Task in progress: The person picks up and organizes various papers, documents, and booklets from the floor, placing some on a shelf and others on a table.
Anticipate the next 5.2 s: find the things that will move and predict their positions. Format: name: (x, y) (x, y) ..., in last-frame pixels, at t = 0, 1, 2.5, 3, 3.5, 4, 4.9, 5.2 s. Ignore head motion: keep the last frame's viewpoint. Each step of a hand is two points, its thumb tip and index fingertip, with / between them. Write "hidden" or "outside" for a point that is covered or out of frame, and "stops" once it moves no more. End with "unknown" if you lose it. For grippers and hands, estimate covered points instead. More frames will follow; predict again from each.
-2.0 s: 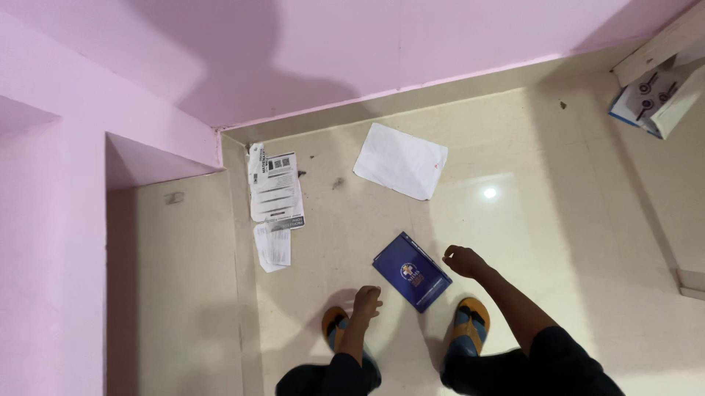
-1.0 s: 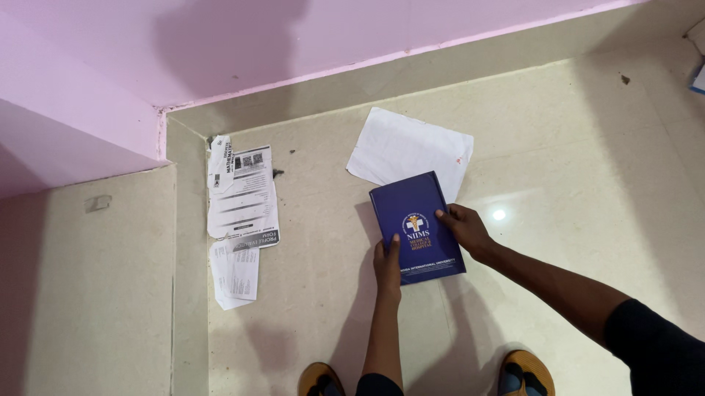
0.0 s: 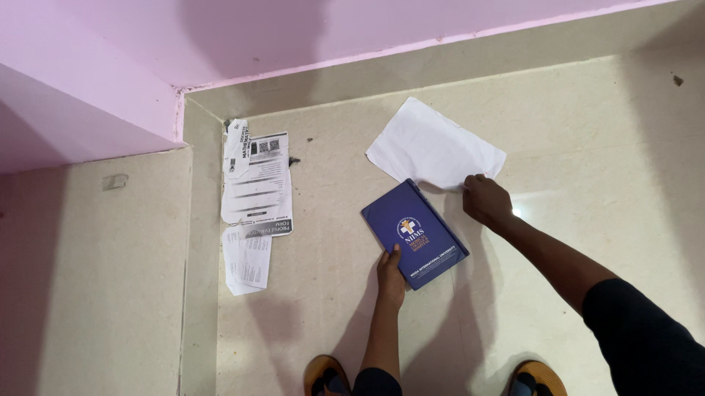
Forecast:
blue hardcover diary: (414, 234) (409, 281) hidden hidden hidden hidden hidden hidden
blank white sheet with red mark: (436, 146) (404, 217) (413, 225) (386, 193) (362, 217) (360, 208) (330, 203) (348, 194)
printed form with QR codes: (259, 187) (259, 187) (259, 187) (259, 187) (259, 187) (259, 187) (253, 188) (295, 208)
paper scrap labeled Mathematics: (237, 147) (237, 147) (237, 147) (237, 147) (237, 147) (237, 147) (230, 159) (266, 184)
left hand: (395, 244)/(400, 241) (376, 244)/(391, 238) (398, 248)/(399, 241) (360, 209)/(356, 204) (343, 242)/(339, 234) (341, 231)/(338, 229) (280, 219)/(280, 214) (331, 243)/(333, 235)
right hand: (466, 191)/(470, 188) (420, 256)/(425, 256) (438, 231)/(450, 222) (411, 212)/(414, 207) (382, 236)/(389, 229) (379, 221)/(388, 216) (344, 224)/(361, 222) (350, 227)/(360, 222)

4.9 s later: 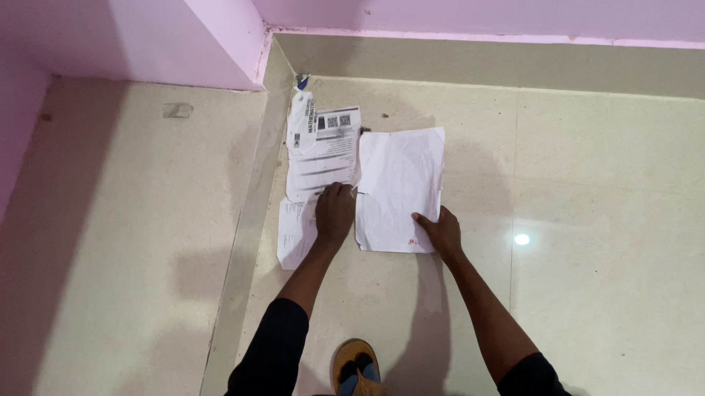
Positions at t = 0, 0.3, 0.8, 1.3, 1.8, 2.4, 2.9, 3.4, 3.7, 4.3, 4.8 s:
blank white sheet with red mark: (400, 189) (421, 184) (435, 181) (438, 184) (440, 188) (441, 188) (438, 182) hidden hidden hidden hidden
printed form with QR codes: (325, 157) (370, 188) (403, 179) (395, 194) (396, 198) (398, 198) (397, 155) (397, 149) (401, 146) (399, 144) (433, 195)
folded paper with printed lists: (295, 233) (295, 233) (295, 233) (295, 233) (309, 236) (345, 189) (396, 197) (400, 197) (401, 195) (402, 206) (424, 216)
paper scrap labeled Mathematics: (302, 122) (342, 156) (369, 153) (308, 160) stops
left hand: (347, 196)/(348, 191) (401, 232)/(405, 224) (418, 243)/(426, 238) (422, 246)/(425, 229) (349, 223)/(324, 208) (354, 219)/(356, 202) (417, 242)/(407, 238) (373, 216)/(357, 209) (379, 223)/(354, 207) (388, 224)/(380, 211) (405, 217)/(397, 205)
right hand: (413, 215)/(427, 215) (417, 219)/(425, 216) (427, 218)/(426, 216) (445, 204)/(426, 214) (425, 219)/(426, 217) (425, 219)/(427, 218) (433, 212)/(427, 223) (432, 213)/(427, 219) (428, 215)/(428, 220) (432, 228)/(432, 217) (441, 221)/(448, 201)

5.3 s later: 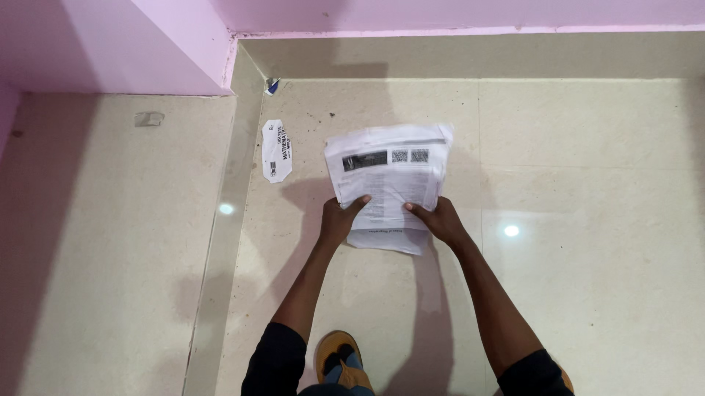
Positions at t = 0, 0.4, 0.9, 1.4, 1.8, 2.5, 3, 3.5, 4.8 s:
blue hardcover diary: hidden hidden hidden hidden hidden hidden (396, 185) (389, 207) (395, 202)
printed form with QR codes: (387, 162) (384, 167) (384, 156) (391, 263) (394, 263) (391, 266) (361, 135) (368, 142) (390, 135)
left hand: (368, 200)/(362, 196) (363, 212)/(361, 211) (347, 208)/(351, 214) (349, 214)/(352, 219) (348, 217)/(354, 215) (361, 219)/(345, 209) (388, 203)/(388, 192) (362, 205)/(369, 198) (376, 219)/(369, 202)
right hand: (407, 206)/(414, 204) (407, 211)/(416, 210) (414, 203)/(421, 222) (416, 203)/(419, 202) (414, 205)/(418, 205) (406, 215)/(405, 208) (375, 223)/(374, 196) (414, 201)/(433, 190) (418, 212)/(421, 201)

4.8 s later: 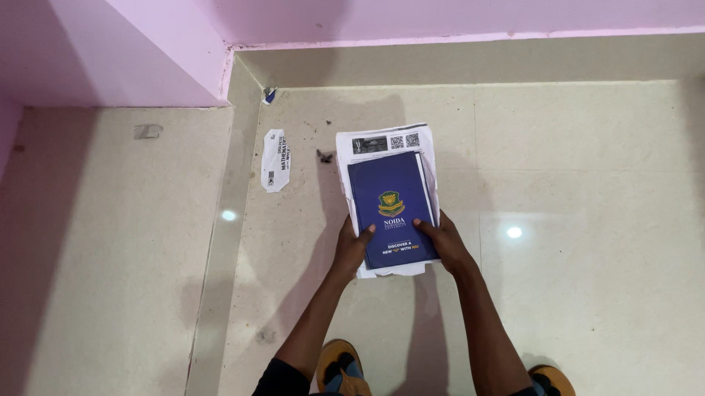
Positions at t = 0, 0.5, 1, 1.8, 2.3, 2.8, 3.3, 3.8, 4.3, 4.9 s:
blue hardcover diary: (392, 210) (415, 173) hidden hidden hidden hidden hidden hidden hidden hidden
printed form with QR codes: (386, 143) (405, 67) hidden hidden hidden hidden hidden hidden hidden hidden
left hand: (373, 228)/(366, 211) (388, 200)/(377, 183) unknown
right hand: (415, 221)/(418, 209) (458, 192)/(455, 179) unknown

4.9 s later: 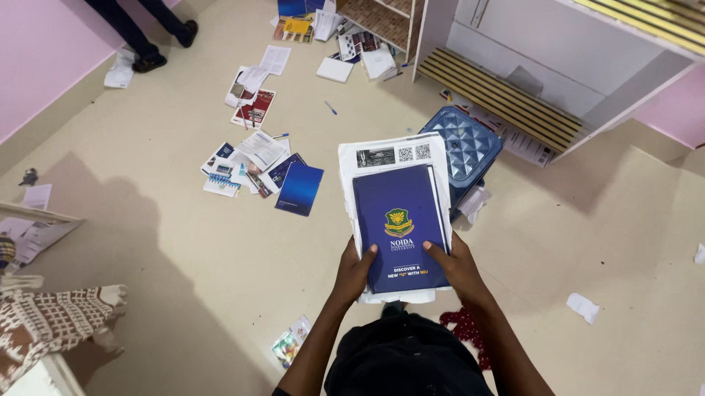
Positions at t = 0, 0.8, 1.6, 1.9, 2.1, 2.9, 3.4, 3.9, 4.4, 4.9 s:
blue hardcover diary: (401, 229) (392, 65) outside outside outside outside outside outside outside outside
printed form with QR codes: (393, 155) (392, 6) outside outside outside outside outside outside outside outside
left hand: (375, 246)/(374, 232) (371, 79)/(370, 79) outside outside outside outside outside outside outside outside
right hand: (427, 245)/(426, 231) (413, 79)/(415, 81) outside outside outside outside outside outside outside outside

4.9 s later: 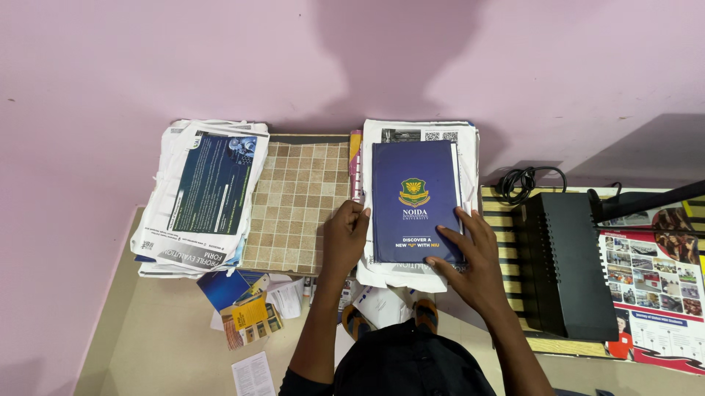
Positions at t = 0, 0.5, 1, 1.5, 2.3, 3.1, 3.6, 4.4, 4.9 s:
printed form with QR codes: (421, 135) (412, 264) (409, 263) (407, 264) (410, 264) (410, 264) (419, 262) stops
left hand: (369, 211)/(366, 216) (368, 212)/(367, 217) (366, 212)/(360, 197) (369, 216)/(373, 198) (372, 215)/(377, 203) (380, 218)/(382, 209) (374, 223)/(376, 214) (543, 344)/(529, 312) (511, 345)/(503, 318)
right hand: (425, 265)/(440, 230) (417, 261)/(438, 226) (429, 260)/(441, 226) (444, 249)/(473, 217) (445, 246)/(471, 217) (445, 246)/(469, 215) (508, 294)/(522, 272) (586, 310)/(606, 297) (583, 307)/(606, 298)

